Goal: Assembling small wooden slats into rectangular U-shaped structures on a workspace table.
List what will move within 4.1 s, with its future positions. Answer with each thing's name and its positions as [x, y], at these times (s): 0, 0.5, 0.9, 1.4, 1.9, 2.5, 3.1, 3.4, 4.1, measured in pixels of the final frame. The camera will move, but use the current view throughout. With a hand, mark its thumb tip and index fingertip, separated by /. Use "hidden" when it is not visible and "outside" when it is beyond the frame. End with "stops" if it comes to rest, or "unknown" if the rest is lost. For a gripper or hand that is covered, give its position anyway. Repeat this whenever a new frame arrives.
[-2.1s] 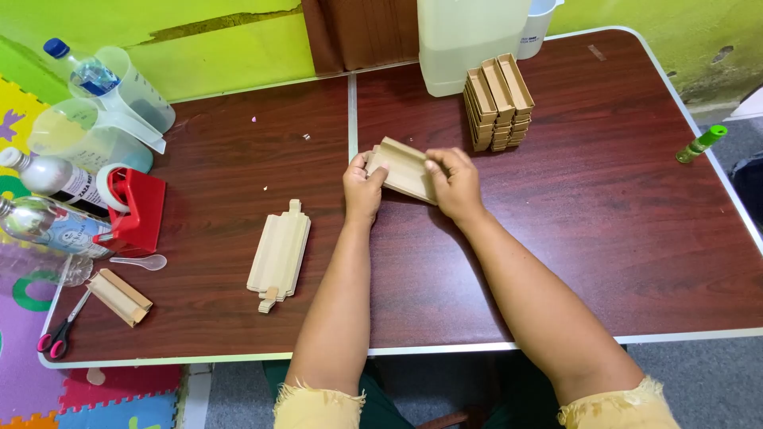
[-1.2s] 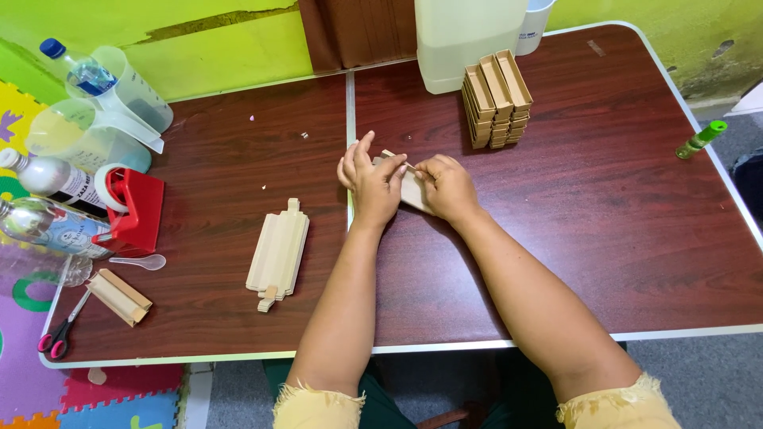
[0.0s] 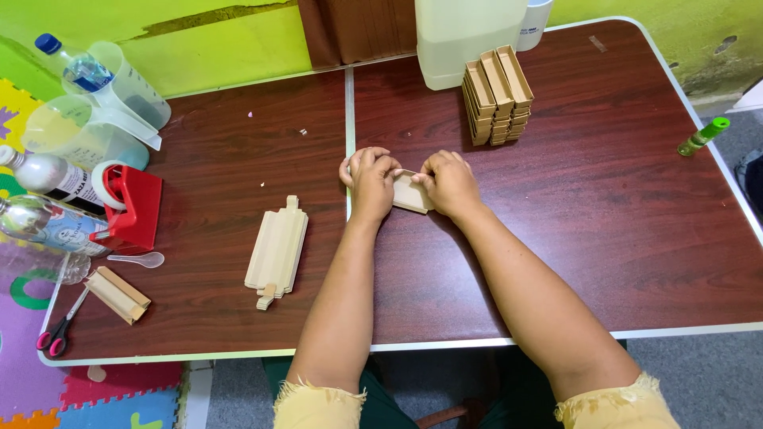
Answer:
tan creased cardboard tray blank: [405, 189] [404, 188] [404, 184] [405, 184] [408, 191] [406, 189] [399, 159] [395, 159] [396, 168]
left hand: [401, 170]/[398, 171] [397, 167]/[393, 168] [396, 166]/[392, 167] [395, 165]/[391, 165] [407, 176]/[406, 177] [395, 169]/[392, 170] [389, 157]/[371, 142] [384, 157]/[377, 146] [393, 160]/[385, 149]
right hand: [416, 177]/[425, 177] [416, 175]/[428, 177] [422, 173]/[428, 171] [422, 168]/[430, 169] [419, 177]/[422, 175] [421, 175]/[433, 177] [425, 158]/[428, 160] [422, 163]/[420, 157] [413, 171]/[410, 155]

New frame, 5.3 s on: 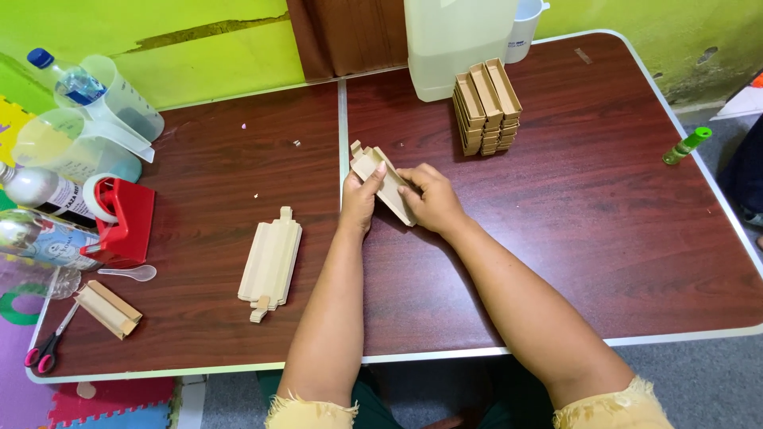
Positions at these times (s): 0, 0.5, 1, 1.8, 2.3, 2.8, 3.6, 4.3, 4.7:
tan creased cardboard tray blank: [386, 185] [386, 184] [385, 188] [376, 184] [369, 181] [367, 196] [390, 180] stops
left hand: [386, 166]/[377, 158] [389, 171]/[381, 163] [382, 161]/[373, 155] [378, 163]/[370, 161] [382, 167]/[373, 162] [352, 161]/[348, 163] [383, 166]/[377, 163] [384, 176]/[382, 168] [388, 176]/[385, 169]
right hand: [401, 188]/[395, 172] [403, 190]/[396, 176] [401, 183]/[397, 173] [399, 188]/[403, 193] [398, 188]/[404, 197] [391, 199]/[400, 208] [404, 180]/[402, 174] [413, 183]/[414, 174] [407, 195]/[409, 181]

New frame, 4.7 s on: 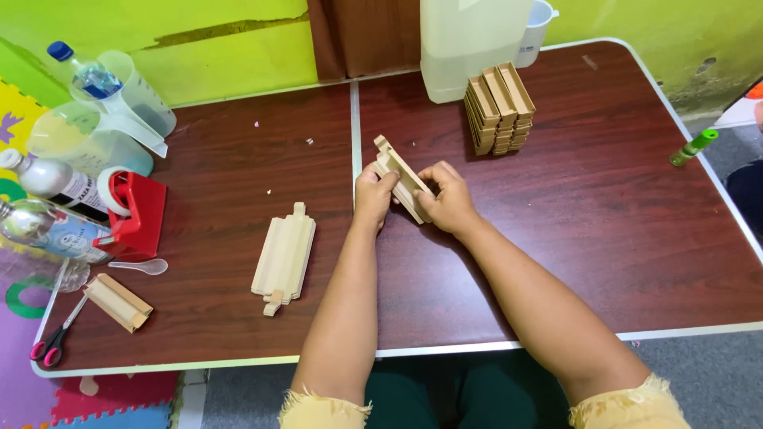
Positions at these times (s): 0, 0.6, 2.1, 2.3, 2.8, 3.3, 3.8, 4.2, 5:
tan creased cardboard tray blank: [404, 182] [391, 179] [384, 185] [375, 184] [386, 177] [398, 175] [408, 163] stops
left hand: [398, 174]/[395, 167] [382, 165]/[379, 154] [380, 159]/[370, 156] [366, 156]/[357, 153] [380, 153]/[377, 152] [384, 150]/[397, 153] [406, 166]/[407, 161] [406, 164]/[405, 164] [405, 167]/[407, 169]
right hand: [416, 192]/[419, 179] [404, 195]/[402, 178] [402, 193]/[400, 199] [403, 197]/[403, 203] [409, 192]/[401, 177] [410, 186]/[412, 169] [428, 171]/[427, 154] [433, 168]/[427, 153] [419, 177]/[416, 170]

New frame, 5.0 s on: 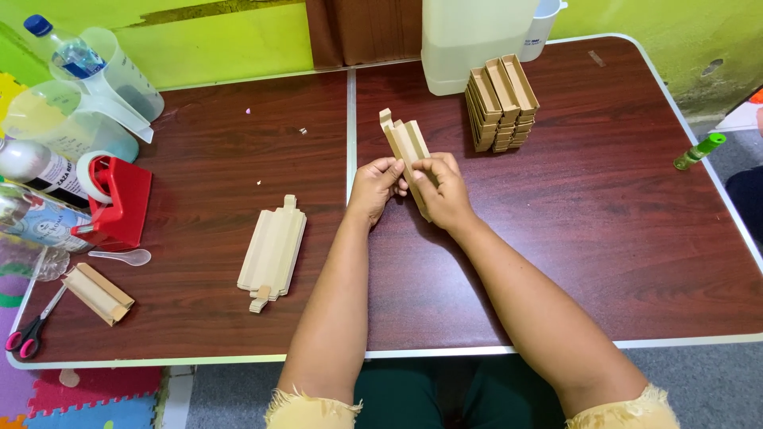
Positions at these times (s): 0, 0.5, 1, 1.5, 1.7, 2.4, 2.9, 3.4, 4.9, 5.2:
tan creased cardboard tray blank: [410, 161] [406, 154] [407, 154] [412, 158] [411, 159] [405, 165] [406, 153] [399, 152] [377, 160] [389, 163]
left hand: [402, 162]/[405, 165] [405, 162]/[407, 163] [403, 162]/[406, 163] [406, 162]/[411, 159] [405, 164]/[409, 158] [403, 161]/[399, 168] [408, 167]/[402, 174] [405, 163]/[399, 168] [346, 149]/[364, 163] [366, 149]/[384, 164]
right hand: [417, 174]/[414, 166] [414, 179]/[416, 176] [417, 172]/[416, 171] [415, 180]/[419, 179] [416, 178]/[418, 179] [412, 176]/[422, 181] [417, 174]/[424, 181] [422, 168]/[428, 180] [399, 197]/[404, 201] [410, 179]/[409, 170]

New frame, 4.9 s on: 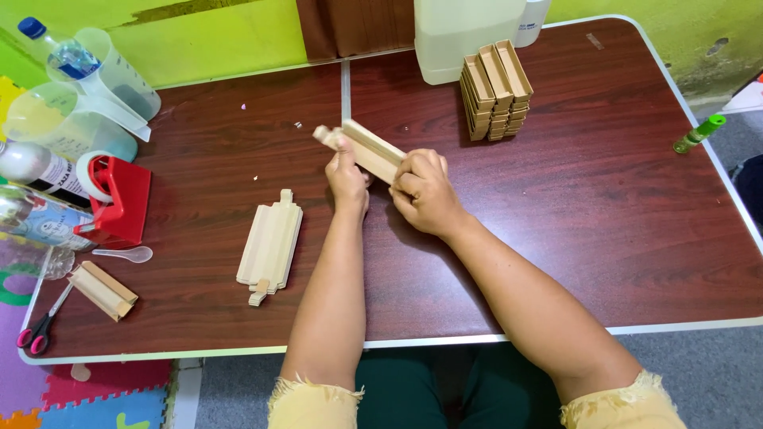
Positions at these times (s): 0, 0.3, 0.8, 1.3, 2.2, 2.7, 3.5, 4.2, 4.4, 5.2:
tan creased cardboard tray blank: [371, 153] [383, 155] [381, 149] [387, 155] [391, 164] [388, 163] [404, 153] [400, 139] [399, 137] [388, 153]
left hand: [340, 142]/[358, 155] [360, 141]/[379, 156] [367, 144]/[389, 148] [385, 154]/[379, 159] [387, 158]/[385, 142] [378, 154]/[384, 142] [393, 153]/[394, 153] [399, 151]/[395, 156] [400, 153]/[398, 160] [360, 139]/[362, 147]
right hand: [393, 189]/[399, 193] [404, 171]/[403, 161] [403, 173]/[399, 170] [418, 165]/[415, 158] [422, 176]/[413, 164] [413, 179]/[404, 173] [414, 169]/[417, 169] [407, 171]/[411, 156] [405, 172]/[410, 158] [411, 164]/[409, 173]

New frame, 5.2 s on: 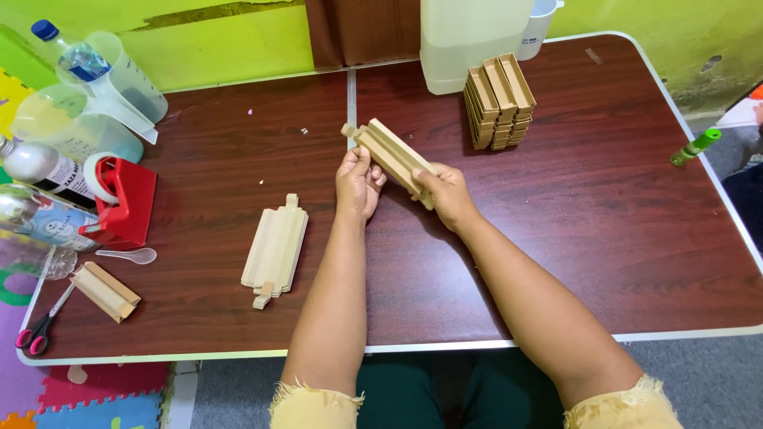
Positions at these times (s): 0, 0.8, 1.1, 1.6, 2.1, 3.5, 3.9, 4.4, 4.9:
tan creased cardboard tray blank: [392, 160] [396, 155] [390, 167] [392, 167] [383, 166] [371, 184] [380, 156] [368, 151] [381, 149]
left hand: [365, 145]/[367, 153] [383, 153]/[386, 153] [372, 145]/[375, 149] [385, 161]/[385, 165] [374, 144]/[402, 154] [358, 149]/[351, 148] [412, 166]/[400, 161] [396, 152]/[386, 152] [363, 144]/[401, 143]
right hand: [415, 170]/[413, 179] [425, 161]/[417, 170] [409, 179]/[410, 173] [418, 176]/[409, 160] [405, 190]/[397, 172] [398, 194]/[400, 200] [412, 177]/[410, 187] [403, 180]/[407, 165] [394, 191]/[401, 162]

